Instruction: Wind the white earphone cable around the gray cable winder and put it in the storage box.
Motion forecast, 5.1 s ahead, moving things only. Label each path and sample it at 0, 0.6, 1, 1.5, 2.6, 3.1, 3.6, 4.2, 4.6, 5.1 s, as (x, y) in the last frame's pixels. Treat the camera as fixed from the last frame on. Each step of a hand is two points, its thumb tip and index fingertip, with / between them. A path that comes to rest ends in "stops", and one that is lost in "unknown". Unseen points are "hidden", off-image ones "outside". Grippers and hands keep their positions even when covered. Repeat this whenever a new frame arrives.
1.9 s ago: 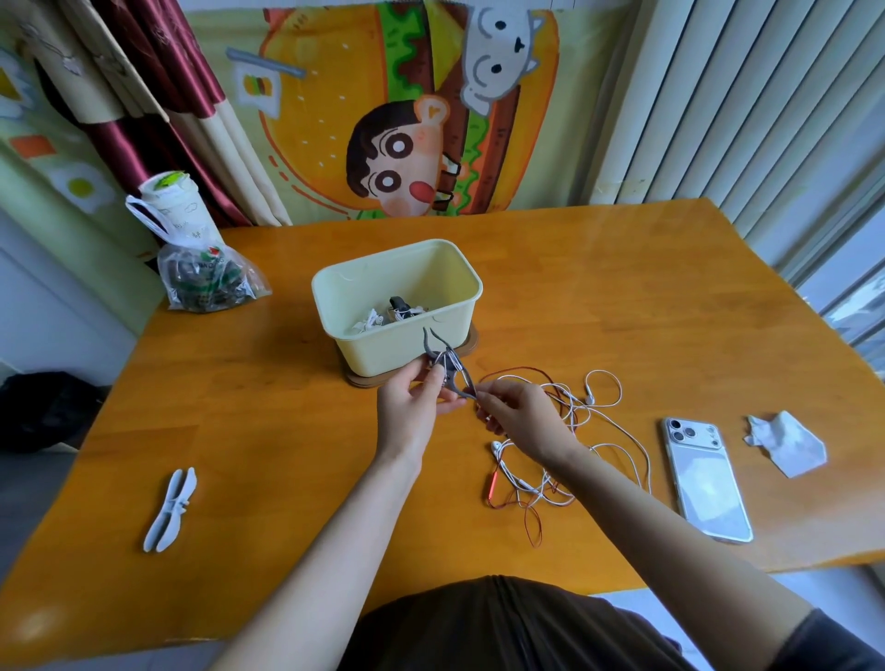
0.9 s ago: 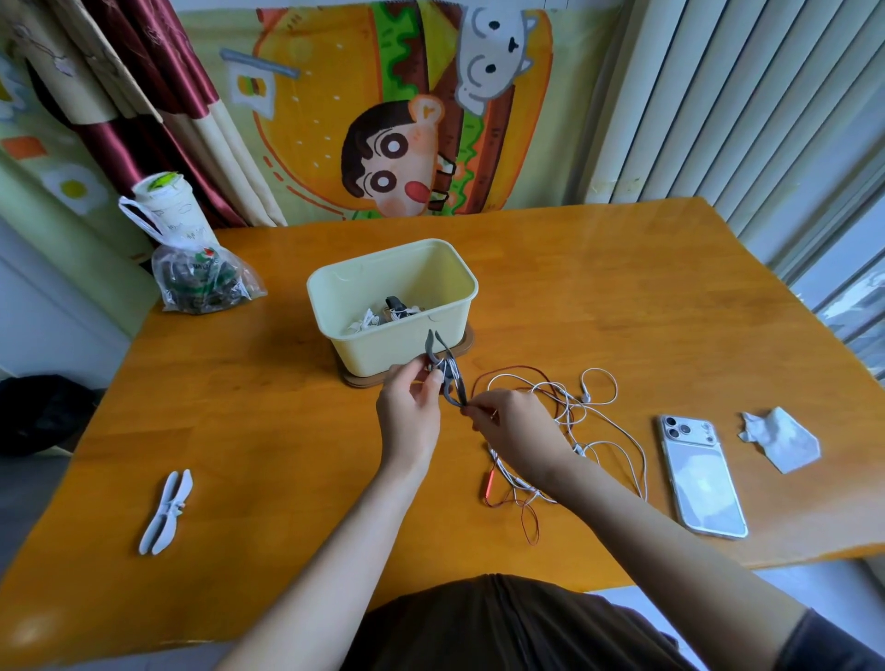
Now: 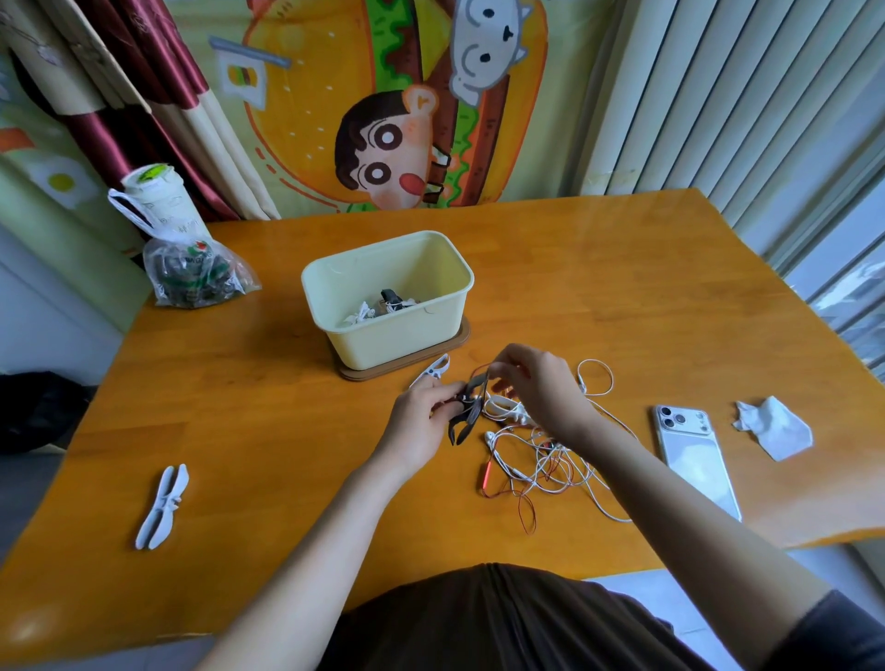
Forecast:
gray cable winder: (469, 407) (472, 378) (457, 372) (433, 368) (471, 408) (452, 366) (436, 359) (435, 373) (465, 396) (469, 405)
white earphone cable: (476, 397) (477, 382) (460, 373) (437, 371) (478, 402) (453, 369) (441, 360) (439, 378) (472, 394) (477, 400)
left hand: (457, 400)/(467, 377) (462, 379)/(476, 361) (448, 375)/(461, 359) (419, 368)/(429, 361) (462, 406)/(475, 374) (443, 373)/(453, 353) (423, 361)/(427, 344) (423, 370)/(427, 353) (454, 390)/(464, 371) (457, 396)/(474, 380)
right hand: (490, 362)/(489, 374) (489, 358)/(487, 385) (480, 381)/(475, 392) (459, 402)/(454, 411) (476, 354)/(480, 364) (474, 372)/(468, 390) (462, 395)/(458, 403) (451, 397)/(448, 402) (477, 362)/(481, 367) (475, 352)/(478, 361)

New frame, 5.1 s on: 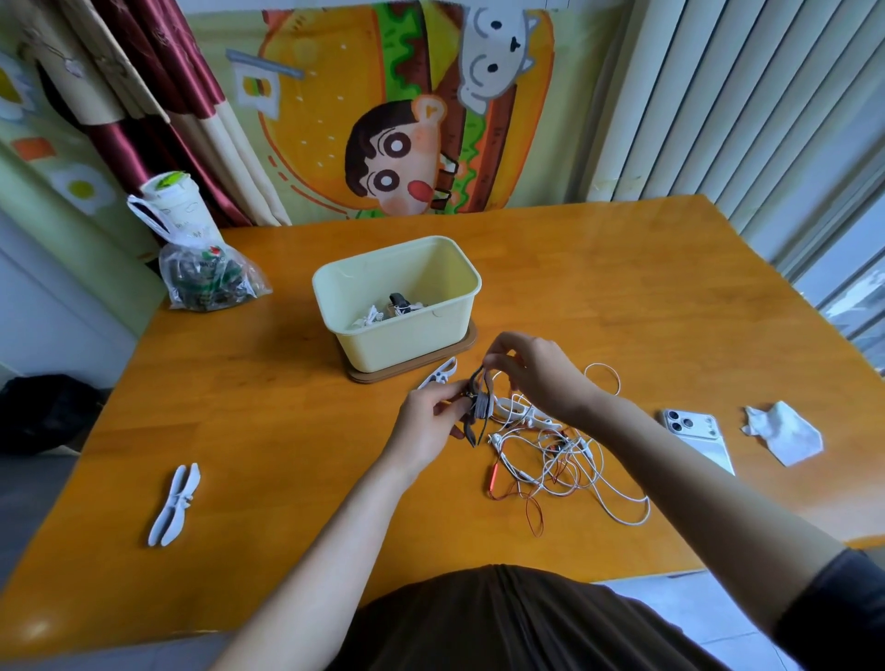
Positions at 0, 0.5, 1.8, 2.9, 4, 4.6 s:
gray cable winder: (477, 405) (484, 406) (483, 378) (474, 403) (448, 362) (479, 419)
white earphone cable: (485, 400) (490, 403) (484, 379) (484, 395) (452, 363) (486, 410)
left hand: (465, 396)/(482, 381) (474, 397)/(494, 387) (472, 377)/(489, 361) (461, 397)/(470, 375) (437, 365)/(443, 346) (468, 415)/(481, 393)
right hand: (483, 352)/(486, 361) (488, 353)/(492, 366) (498, 355)/(503, 377) (499, 350)/(500, 355) (476, 398)/(466, 415) (506, 365)/(500, 386)

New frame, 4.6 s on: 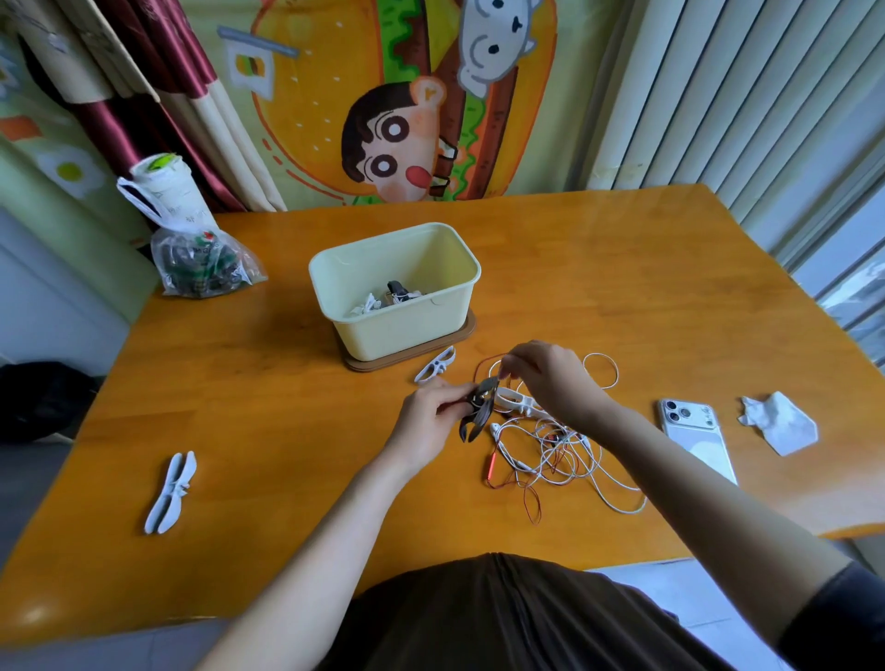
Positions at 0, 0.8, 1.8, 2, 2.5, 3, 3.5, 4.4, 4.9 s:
gray cable winder: (478, 408) (445, 356) (481, 401) (485, 401) (460, 358) (447, 358) (483, 407) (470, 361) (443, 357)
white earphone cable: (485, 400) (449, 357) (490, 391) (491, 396) (464, 358) (453, 363) (490, 399) (473, 364) (447, 360)
left hand: (467, 405)/(480, 383) (435, 360)/(442, 344) (471, 396)/(478, 370) (474, 396)/(487, 371) (452, 362)/(462, 344) (432, 358)/(439, 338) (471, 395)/(484, 379) (461, 365)/(473, 347) (430, 356)/(440, 340)
right hand: (506, 355)/(500, 375) (480, 394)/(468, 406) (508, 346)/(515, 350) (508, 347)/(517, 352) (479, 386)/(475, 398) (463, 388)/(455, 399) (502, 353)/(498, 356) (488, 368)/(491, 388) (473, 404)/(462, 409)

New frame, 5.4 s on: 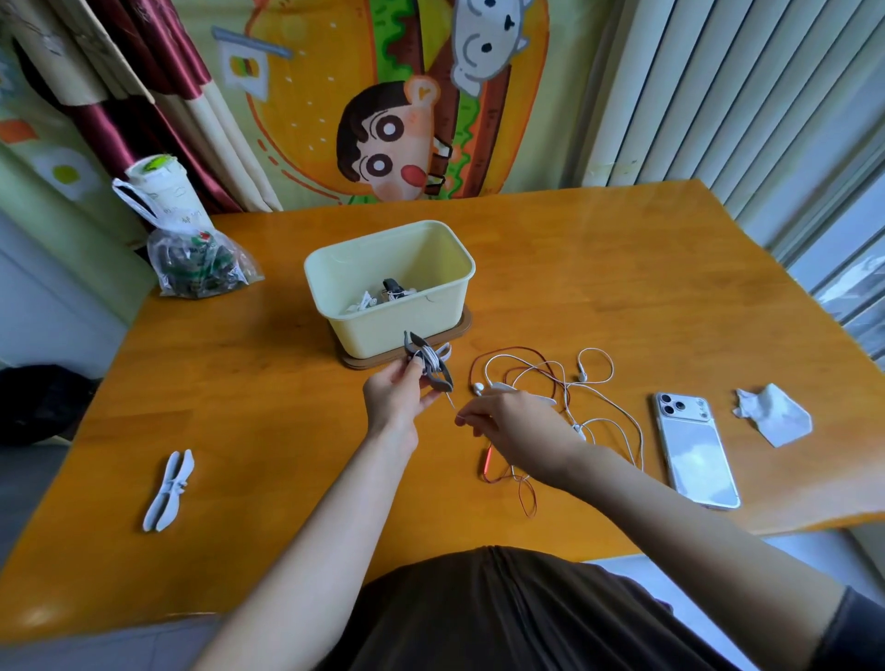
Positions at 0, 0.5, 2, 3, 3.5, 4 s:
gray cable winder: (427, 361) (417, 368) (461, 371) (464, 379) (460, 384) (460, 376)
white earphone cable: (433, 362) (421, 368) (468, 363) (468, 379) (463, 385) (462, 374)
left hand: (417, 362)/(428, 357) (407, 365)/(415, 365) (470, 363)/(482, 361) (461, 371)/(475, 373) (456, 379)/(471, 380) (444, 368)/(468, 364)
right hand: (468, 410)/(454, 412) (466, 403)/(449, 407) (491, 359)/(476, 369) (479, 372)/(471, 367) (470, 382)/(466, 378) (472, 370)/(475, 370)

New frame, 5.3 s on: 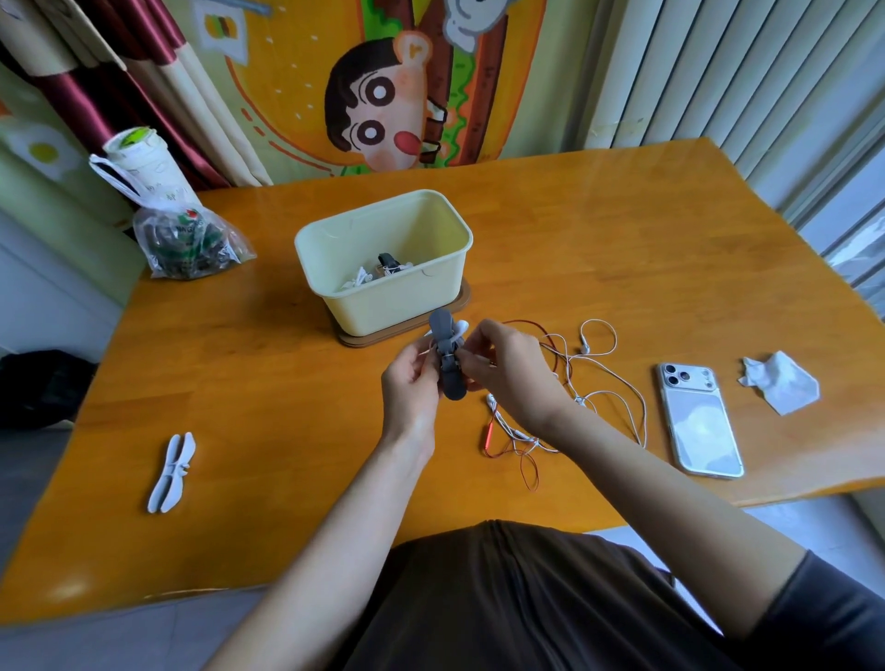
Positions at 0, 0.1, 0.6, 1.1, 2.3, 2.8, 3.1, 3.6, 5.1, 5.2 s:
gray cable winder: (447, 353) (445, 347) (442, 352) (446, 355) (446, 355) (438, 359) (442, 360) (432, 374) (442, 360) (440, 362)
white earphone cable: (451, 347) (449, 343) (446, 349) (448, 352) (449, 354) (439, 356) (444, 357) (435, 370) (443, 363) (443, 363)
left hand: (434, 351)/(447, 332) (431, 345)/(445, 326) (426, 349)/(439, 332) (436, 349)/(434, 352) (431, 352)/(436, 353) (418, 355)/(423, 356) (420, 360)/(425, 362) (413, 377)/(415, 376) (430, 355)/(436, 360) (426, 357)/(431, 362)
right hand: (463, 350)/(469, 354) (461, 344)/(467, 348) (453, 341)/(459, 345) (457, 347)/(456, 344) (458, 349)/(463, 353) (453, 350)/(455, 354) (457, 352)/(458, 356) (444, 369)/(447, 380) (450, 357)/(457, 357) (450, 358)/(457, 358)

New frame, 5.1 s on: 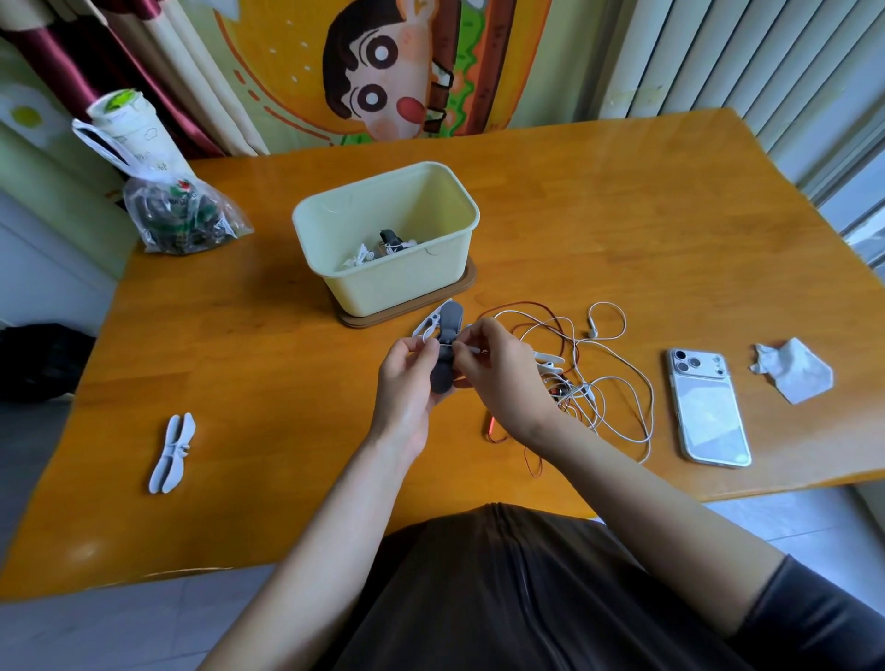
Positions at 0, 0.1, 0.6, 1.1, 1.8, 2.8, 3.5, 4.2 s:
white earphone cable: (448, 349) (448, 349) (435, 348) (436, 351) (443, 326) (459, 331) (460, 336) (456, 342)
left hand: (434, 341)/(440, 345) (430, 342)/(435, 348) (412, 349)/(416, 352) (408, 359)/(414, 362) (437, 337)/(430, 324) (457, 349)/(440, 337) (458, 343)/(459, 337) (446, 335)/(455, 340)
right hand: (454, 343)/(462, 344) (455, 344)/(462, 344) (446, 344)/(448, 340) (448, 356)/(444, 366) (464, 330)/(460, 332) (477, 322)/(477, 319) (466, 343)/(468, 338) (461, 342)/(463, 340)

